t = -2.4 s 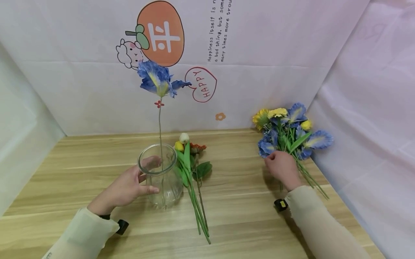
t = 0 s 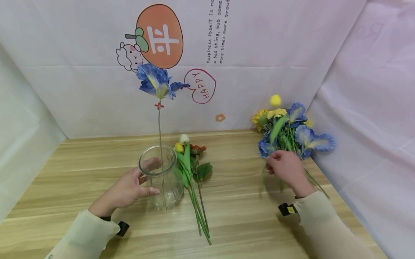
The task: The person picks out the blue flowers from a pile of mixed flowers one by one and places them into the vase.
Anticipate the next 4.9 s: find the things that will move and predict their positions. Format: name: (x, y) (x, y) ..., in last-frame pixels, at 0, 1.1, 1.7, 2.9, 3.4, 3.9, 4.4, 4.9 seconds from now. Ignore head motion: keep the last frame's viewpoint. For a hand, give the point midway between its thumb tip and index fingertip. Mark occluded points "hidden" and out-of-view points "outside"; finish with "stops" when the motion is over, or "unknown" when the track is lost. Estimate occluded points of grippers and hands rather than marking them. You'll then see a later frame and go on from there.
yellow tulip: (272, 138) (196, 174) (202, 174) stops
blue iris: (311, 142) (311, 142) (311, 142) (314, 143) (316, 140) (331, 132) (353, 117) (337, 98)
right hand: (270, 160) (209, 199) (213, 197) (298, 175) (299, 168) (309, 161) (324, 154) (300, 150)

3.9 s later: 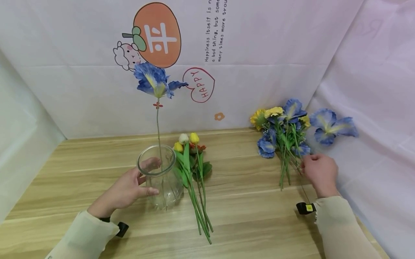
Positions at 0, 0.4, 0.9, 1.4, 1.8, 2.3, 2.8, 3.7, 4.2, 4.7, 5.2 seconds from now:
blue iris: (330, 129) (353, 114) (336, 96) (272, 93) (179, 99) (96, 124) (94, 129) (98, 99) (141, 129) (145, 135) (145, 136)
left hand: (163, 174) (163, 175) (164, 174) (153, 209) (179, 194) (153, 166) (151, 167) (139, 133) (150, 144) (153, 153) (161, 168)
right hand: (309, 160) (324, 152) (300, 148) (255, 154) (203, 169) (166, 183) (163, 179) (164, 164) (162, 168) (163, 168) (174, 170)

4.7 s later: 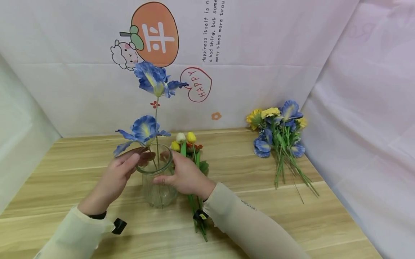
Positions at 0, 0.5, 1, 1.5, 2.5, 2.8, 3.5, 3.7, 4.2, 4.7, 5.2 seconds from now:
blue iris: (290, 112) (290, 112) (290, 112) (290, 113) (303, 89) (289, 80) (245, 74) (225, 80) (163, 108) (138, 88) (86, 73)
left hand: (150, 152) (157, 167) (159, 170) (158, 170) (158, 170) (158, 169) (166, 206) (180, 198) (188, 166) (166, 153) (135, 137)
right hand: (160, 167) (171, 168) (249, 144) (288, 150) (295, 130) (285, 124) (245, 128) (229, 139) (188, 173) (174, 184) (166, 167)

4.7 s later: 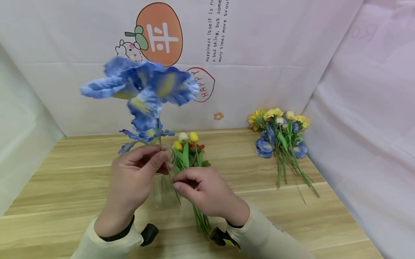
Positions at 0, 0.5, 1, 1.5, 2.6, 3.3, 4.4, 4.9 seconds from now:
blue iris: (144, 88) (94, 73) (57, 61) (90, 83) (134, 127) (129, 130) stops
left hand: (170, 152) (140, 136) (123, 126) (137, 129) (147, 147) (154, 164) (163, 173) (162, 173)
right hand: (177, 183) (169, 166) (167, 167) (167, 167) (167, 168) (167, 168) (278, 151) unknown

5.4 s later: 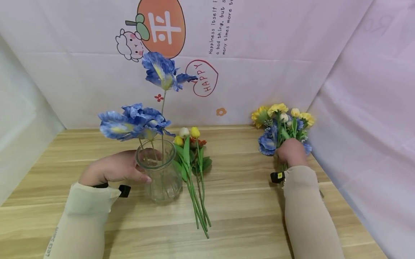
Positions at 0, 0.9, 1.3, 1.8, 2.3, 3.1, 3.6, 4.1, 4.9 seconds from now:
yellow carnation: (279, 115) (286, 97) (279, 90) (231, 106) (195, 150) (206, 152) stops
left hand: (162, 169) (160, 171) (143, 187) (149, 167) (162, 161) (163, 166) stops
right hand: (283, 154) (277, 127) (268, 125) (230, 141) (203, 173) (217, 165) (286, 149) (306, 154) (299, 151)

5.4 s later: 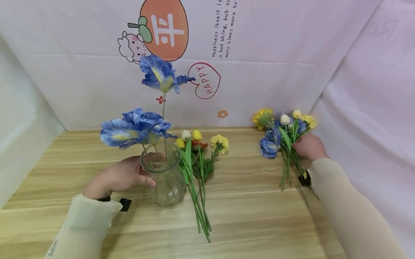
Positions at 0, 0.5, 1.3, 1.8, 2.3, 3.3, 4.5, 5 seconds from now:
yellow carnation: (211, 163) (211, 163) (211, 163) (211, 163) (211, 163) (209, 159) (192, 162) (188, 167)
pale yellow tulip: (295, 137) (303, 137) (241, 139) (200, 162) (196, 166) stops
right hand: (301, 149) (306, 141) (243, 146) (204, 167) (200, 170) (213, 168) (197, 170) (212, 160)

